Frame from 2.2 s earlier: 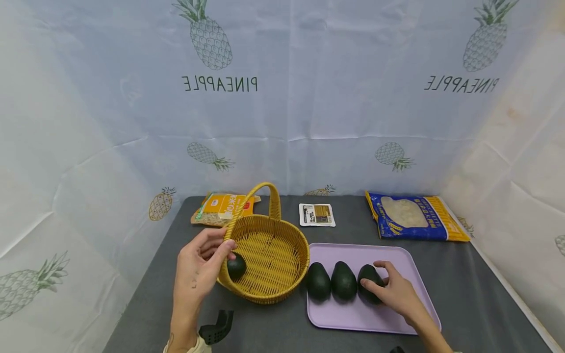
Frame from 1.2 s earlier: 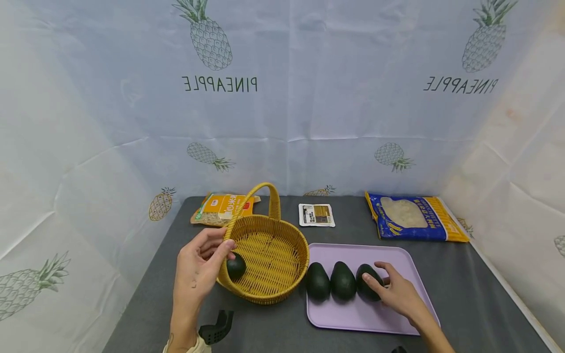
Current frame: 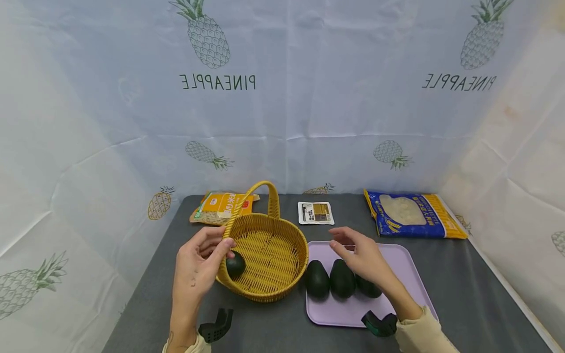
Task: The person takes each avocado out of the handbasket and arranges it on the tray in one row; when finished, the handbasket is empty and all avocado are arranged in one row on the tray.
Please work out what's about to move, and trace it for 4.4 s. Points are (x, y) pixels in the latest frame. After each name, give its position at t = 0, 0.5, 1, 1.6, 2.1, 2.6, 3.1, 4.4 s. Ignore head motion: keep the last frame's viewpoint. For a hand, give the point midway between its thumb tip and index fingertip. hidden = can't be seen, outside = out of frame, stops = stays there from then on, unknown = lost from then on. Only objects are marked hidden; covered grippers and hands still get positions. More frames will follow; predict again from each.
right hand: (330, 241) (277, 236) (254, 244) (232, 253) (229, 255) (226, 262) (228, 268) (231, 274)

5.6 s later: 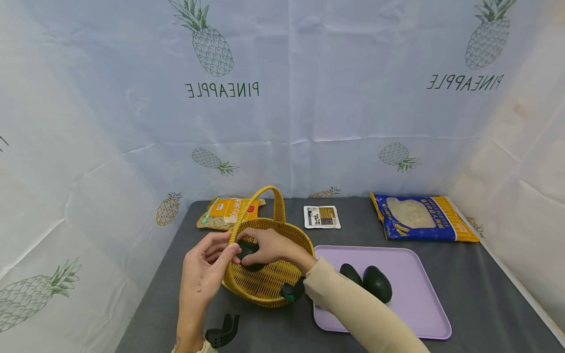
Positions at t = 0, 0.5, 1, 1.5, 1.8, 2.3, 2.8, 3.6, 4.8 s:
dark green avocado: (251, 255) (265, 250) (285, 243) (311, 237) (327, 235) (371, 243) (405, 270) (404, 284) (404, 288)
right hand: (237, 254) (255, 246) (278, 237) (306, 230) (323, 229) (370, 235) (404, 261) (402, 274) (404, 276)

